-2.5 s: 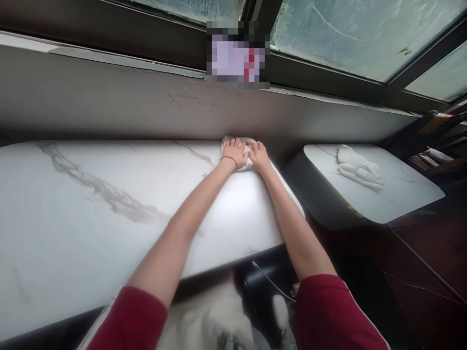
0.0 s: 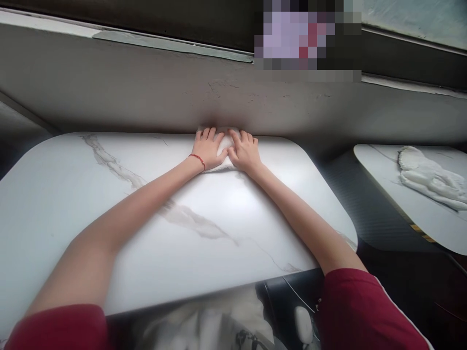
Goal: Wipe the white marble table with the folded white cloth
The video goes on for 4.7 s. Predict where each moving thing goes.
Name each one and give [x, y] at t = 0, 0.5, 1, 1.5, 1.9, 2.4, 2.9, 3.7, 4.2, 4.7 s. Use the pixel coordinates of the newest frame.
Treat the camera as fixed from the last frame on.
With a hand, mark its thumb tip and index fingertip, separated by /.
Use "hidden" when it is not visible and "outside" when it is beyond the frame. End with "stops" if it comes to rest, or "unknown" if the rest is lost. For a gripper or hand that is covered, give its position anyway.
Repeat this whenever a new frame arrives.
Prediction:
folded white cloth: [223, 150] [221, 153] [228, 228] [195, 217] [176, 183] [156, 151] [157, 150] [172, 227] [148, 264] [101, 207]
left hand: [226, 149]/[223, 135] [227, 157]/[220, 136] [232, 253]/[225, 198] [202, 248]/[192, 186] [179, 205]/[174, 157] [157, 169]/[150, 143] [155, 166]/[147, 143] [177, 217]/[178, 187] [148, 254]/[146, 216] [92, 201]/[94, 176]
right hand: [229, 148]/[229, 132] [230, 154]/[230, 136] [239, 226]/[235, 195] [194, 233]/[200, 188] [176, 194]/[183, 161] [154, 162]/[166, 137] [155, 161]/[166, 136] [176, 249]/[181, 204] [148, 302]/[148, 244] [100, 230]/[99, 192]

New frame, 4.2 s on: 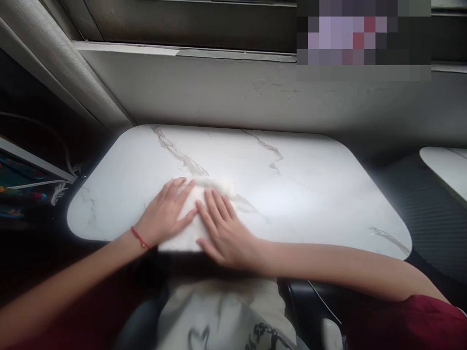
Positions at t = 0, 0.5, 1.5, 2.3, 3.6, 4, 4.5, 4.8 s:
folded white cloth: [195, 216] [163, 173] [155, 136] [146, 186] [195, 138] [195, 136] [202, 157] [211, 206]
left hand: [196, 208]/[195, 182] [159, 167]/[160, 152] [149, 132]/[152, 123] [133, 181]/[135, 164] [191, 135]/[191, 124] [194, 133]/[193, 122] [197, 154]/[197, 139] [207, 198]/[208, 174]
right hand: [194, 241]/[196, 202] [162, 189]/[163, 163] [149, 150]/[153, 131] [137, 207]/[138, 177] [195, 151]/[193, 134] [195, 149]/[194, 133] [201, 172]/[200, 153] [212, 226]/[209, 196]

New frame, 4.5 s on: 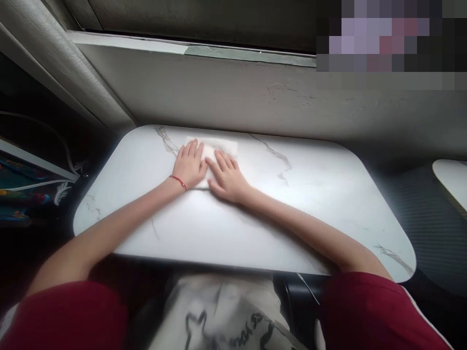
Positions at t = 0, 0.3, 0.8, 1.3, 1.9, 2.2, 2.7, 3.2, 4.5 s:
folded white cloth: [209, 163] [219, 218] [239, 215] [258, 160] [260, 145] [267, 154] [308, 231] [303, 181] [316, 156]
left hand: [204, 160]/[203, 143] [215, 209]/[215, 184] [236, 207]/[234, 184] [258, 158]/[254, 145] [260, 141]/[255, 131] [266, 151]/[262, 138] [316, 234]/[304, 207] [308, 182]/[299, 159] [322, 155]/[313, 139]
right hand: [208, 180]/[207, 159] [220, 240]/[217, 208] [240, 224]/[238, 198] [259, 167]/[257, 152] [264, 147]/[258, 135] [269, 161]/[264, 145] [319, 241]/[316, 214] [310, 186]/[302, 167] [325, 162]/[316, 147]

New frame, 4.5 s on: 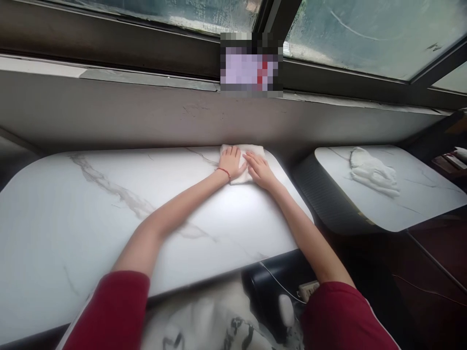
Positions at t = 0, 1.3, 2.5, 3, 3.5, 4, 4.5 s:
folded white cloth: [243, 163] [256, 161] [258, 230] [227, 182] [209, 161] [207, 164] [202, 235]
left hand: [246, 162]/[238, 149] [259, 160]/[251, 147] [257, 237]/[254, 210] [227, 183]/[222, 165] [210, 162]/[204, 148] [208, 166]/[203, 151] [199, 236]/[194, 211]
right hand: [250, 167]/[242, 155] [261, 164]/[253, 153] [263, 245]/[260, 219] [232, 188]/[224, 171] [216, 165]/[208, 153] [214, 169]/[207, 156] [201, 249]/[198, 220]

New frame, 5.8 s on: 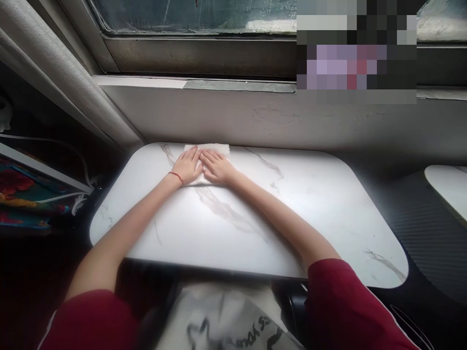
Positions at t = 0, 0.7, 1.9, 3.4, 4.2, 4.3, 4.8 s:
folded white cloth: [204, 163] [193, 165] [143, 199] [192, 210] [222, 186] [223, 179] [224, 156]
left hand: [201, 165]/[200, 151] [188, 164]/[190, 153] [131, 196]/[140, 182] [190, 211]/[188, 189] [221, 188]/[217, 171] [222, 181]/[217, 165] [223, 155]/[220, 147]
right hand: [203, 170]/[199, 156] [188, 172]/[189, 157] [127, 211]/[133, 187] [188, 222]/[185, 198] [220, 198]/[214, 179] [221, 190]/[215, 172] [224, 162]/[217, 150]

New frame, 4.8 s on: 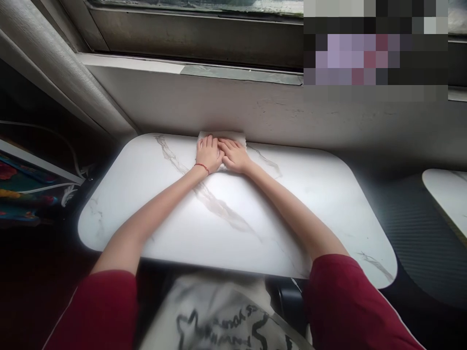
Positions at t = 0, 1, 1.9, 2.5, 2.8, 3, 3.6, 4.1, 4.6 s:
folded white cloth: [222, 151] [230, 195] [260, 227] [268, 169] [272, 160] [273, 156] [273, 161] [303, 218] [343, 237]
left hand: [221, 150]/[218, 141] [227, 194]/[227, 176] [268, 215]/[271, 194] [274, 163]/[275, 153] [276, 150]/[278, 146] [277, 147]/[278, 145] [276, 152]/[277, 143] [310, 210]/[310, 194] [358, 231]/[355, 215]
right hand: [222, 157]/[215, 144] [229, 204]/[223, 181] [270, 228]/[274, 203] [274, 171]/[276, 154] [277, 159]/[278, 143] [277, 155]/[278, 141] [278, 160]/[281, 145] [312, 221]/[313, 198] [355, 241]/[358, 217]

